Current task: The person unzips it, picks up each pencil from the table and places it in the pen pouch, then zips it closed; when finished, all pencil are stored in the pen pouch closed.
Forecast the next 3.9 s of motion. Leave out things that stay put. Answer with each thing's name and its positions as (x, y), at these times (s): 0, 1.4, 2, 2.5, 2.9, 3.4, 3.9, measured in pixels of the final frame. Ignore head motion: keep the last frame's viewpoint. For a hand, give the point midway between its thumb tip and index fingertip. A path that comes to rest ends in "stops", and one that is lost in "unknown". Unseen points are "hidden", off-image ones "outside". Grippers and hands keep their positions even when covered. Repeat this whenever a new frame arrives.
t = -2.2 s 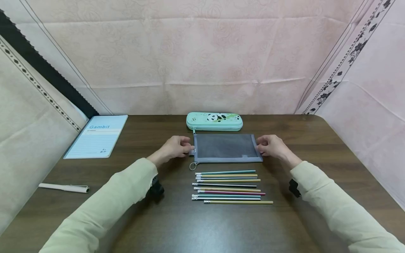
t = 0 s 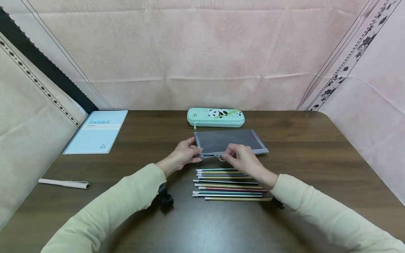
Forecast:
gray mesh pen pouch: (229, 143) (227, 144) (229, 149) (236, 150) (234, 149) (239, 152) (243, 154)
left hand: (197, 143) (193, 143) (190, 141) (204, 146) (231, 163) (238, 164) (245, 163)
right hand: (223, 158) (263, 144) (259, 143) (263, 149) (265, 152) (265, 150) (244, 152)

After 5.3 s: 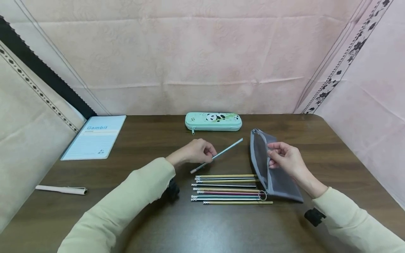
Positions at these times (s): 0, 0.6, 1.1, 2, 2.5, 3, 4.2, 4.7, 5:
teal pencil: (217, 155) (251, 163) hidden hidden hidden hidden hidden hidden hidden
yellow pencil: (225, 176) (225, 176) (225, 176) (225, 176) (218, 169) (239, 161) hidden hidden hidden
left hand: (213, 160) (252, 162) (254, 160) (220, 175) (210, 170) (238, 161) (253, 161) (224, 176) (222, 178)
right hand: (266, 149) (258, 149) (257, 149) (263, 148) stops

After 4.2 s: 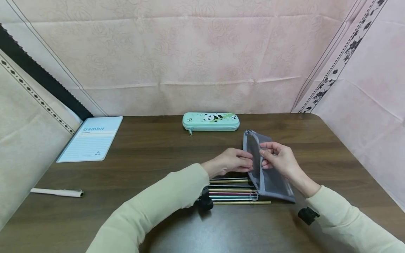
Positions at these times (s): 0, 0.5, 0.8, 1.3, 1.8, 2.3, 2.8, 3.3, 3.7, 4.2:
dark blue pencil: (226, 179) (226, 179) (222, 178) (210, 169) (237, 160) (253, 160) hidden hidden hidden hidden
yellow pencil: (226, 181) (226, 181) (226, 181) (226, 181) (226, 181) (226, 181) (226, 181) (226, 181) (221, 179) (213, 173)
left hand: (251, 161) (221, 176) (219, 178) (207, 170) (236, 160) (253, 158) (250, 159) (222, 178) (218, 180) (206, 174)

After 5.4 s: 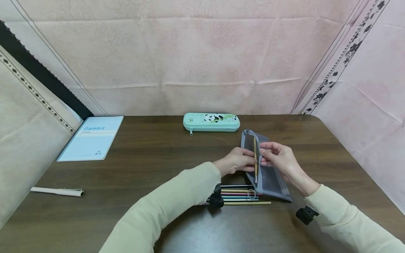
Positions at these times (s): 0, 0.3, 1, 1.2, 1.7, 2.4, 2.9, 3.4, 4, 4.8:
black pencil: (231, 186) (231, 186) (231, 186) (231, 186) (217, 182) (238, 161) (253, 160) hidden hidden hidden
yellow pencil: (232, 190) (232, 190) (232, 190) (232, 190) (232, 190) (232, 190) (232, 190) (232, 190) (232, 190) (219, 186)
left hand: (255, 158) (253, 157) (218, 182) (217, 183) (211, 180) (236, 161) (254, 158) (250, 159) (221, 185) (212, 185)

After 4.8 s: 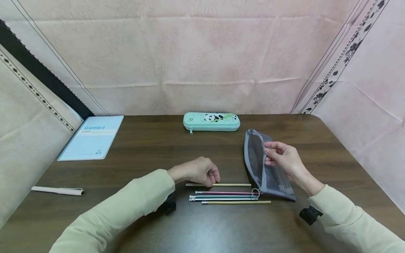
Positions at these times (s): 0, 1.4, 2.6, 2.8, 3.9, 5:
yellow pencil: (219, 185) (257, 160) hidden hidden hidden hidden
red pencil: (228, 193) (228, 193) (228, 192) (226, 188) (246, 162) hidden
left hand: (212, 184) (256, 158) (221, 191) (218, 188) (246, 159) (252, 164)

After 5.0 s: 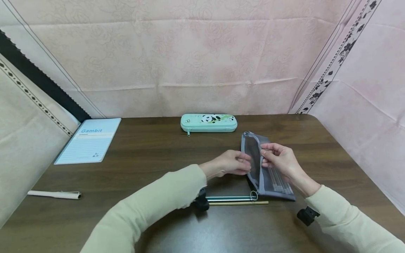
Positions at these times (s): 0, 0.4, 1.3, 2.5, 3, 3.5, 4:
teal pencil: (225, 197) (225, 197) (215, 189) (252, 163) hidden hidden hidden
left hand: (249, 164) (223, 192) (211, 188) (252, 159) (251, 157) (233, 183) (222, 196)

